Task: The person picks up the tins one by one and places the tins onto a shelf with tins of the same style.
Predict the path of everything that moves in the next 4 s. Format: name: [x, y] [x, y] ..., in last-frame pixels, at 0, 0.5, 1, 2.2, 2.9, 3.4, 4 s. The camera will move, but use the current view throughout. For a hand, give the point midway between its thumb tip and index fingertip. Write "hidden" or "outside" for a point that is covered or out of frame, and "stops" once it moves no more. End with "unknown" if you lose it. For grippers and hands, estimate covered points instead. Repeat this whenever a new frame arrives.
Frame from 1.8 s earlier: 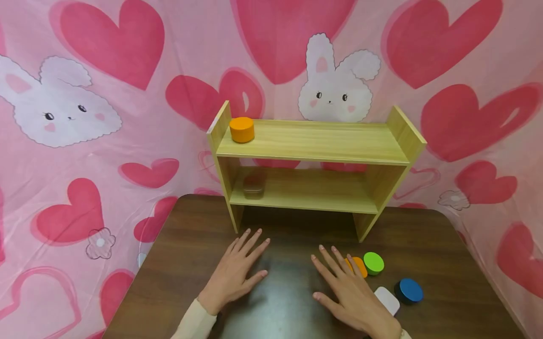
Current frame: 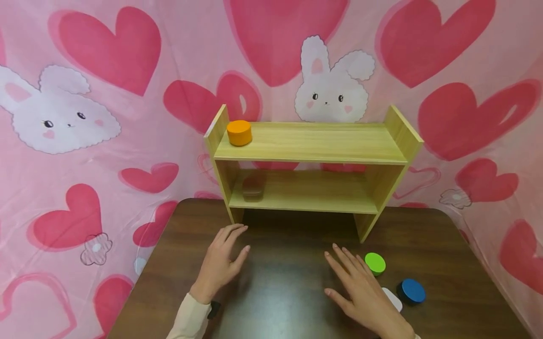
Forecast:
left hand: [248, 239] [238, 235] [233, 227] [224, 212] [225, 203] [224, 200] [225, 199]
right hand: [325, 274] [329, 276] [333, 273] [346, 272] [352, 271] [356, 271] [367, 271]

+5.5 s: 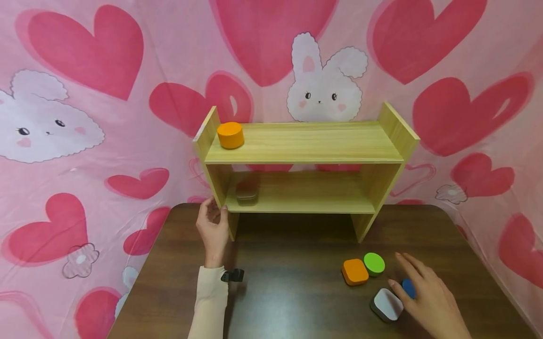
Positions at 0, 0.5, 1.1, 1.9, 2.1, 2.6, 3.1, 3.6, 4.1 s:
round blue tin: [409, 290] [409, 290] [409, 290] [409, 290] [409, 290] [410, 290] [413, 292] [418, 283] [421, 271]
right hand: [394, 272] [402, 275] [407, 279] [409, 283] [409, 285] [410, 290] [413, 291] [418, 283] [420, 270]

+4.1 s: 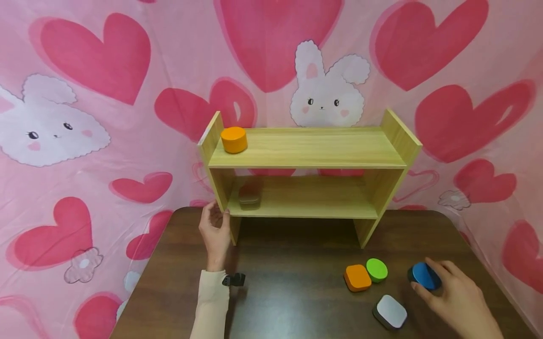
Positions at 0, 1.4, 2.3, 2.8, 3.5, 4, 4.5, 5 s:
round blue tin: [424, 277] [407, 257] [395, 248] [386, 240] [378, 237] [372, 233] [362, 222] [352, 210]
right hand: [424, 276] [404, 258] [391, 248] [381, 243] [374, 239] [367, 235] [358, 224] [349, 210]

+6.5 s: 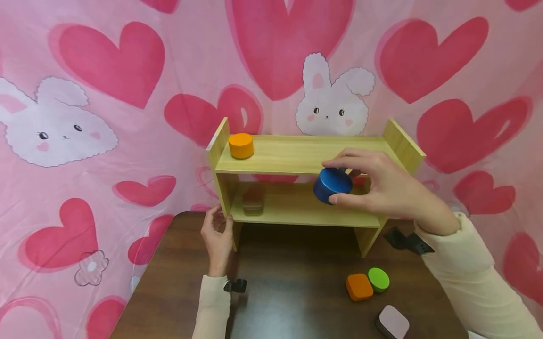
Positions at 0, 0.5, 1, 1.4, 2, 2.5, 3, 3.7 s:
round blue tin: [333, 186] [327, 174] [320, 160] [314, 154] [311, 151] stops
right hand: [327, 186] [322, 173] [314, 160] [309, 153] [305, 148] [305, 150] [304, 150] [313, 142]

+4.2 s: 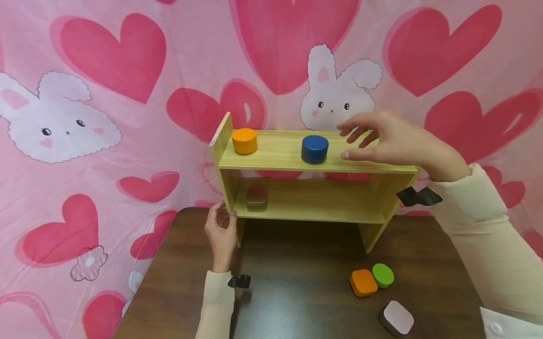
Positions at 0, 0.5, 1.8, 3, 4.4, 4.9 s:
right hand: [340, 145] [356, 170] [372, 218] [379, 247] [384, 270] [382, 274]

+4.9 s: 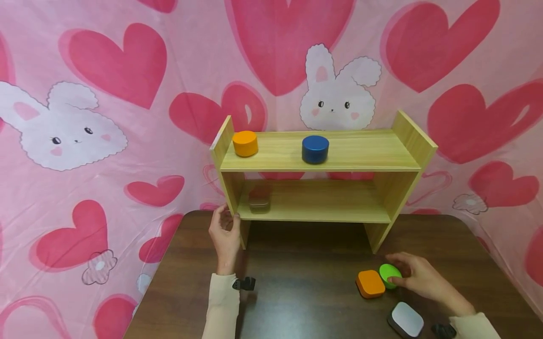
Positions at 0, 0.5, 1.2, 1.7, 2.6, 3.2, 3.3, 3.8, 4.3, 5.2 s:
round green tin: [389, 276] [390, 275] [390, 275] [390, 275] [392, 271] [397, 270] [398, 269] [396, 266] stops

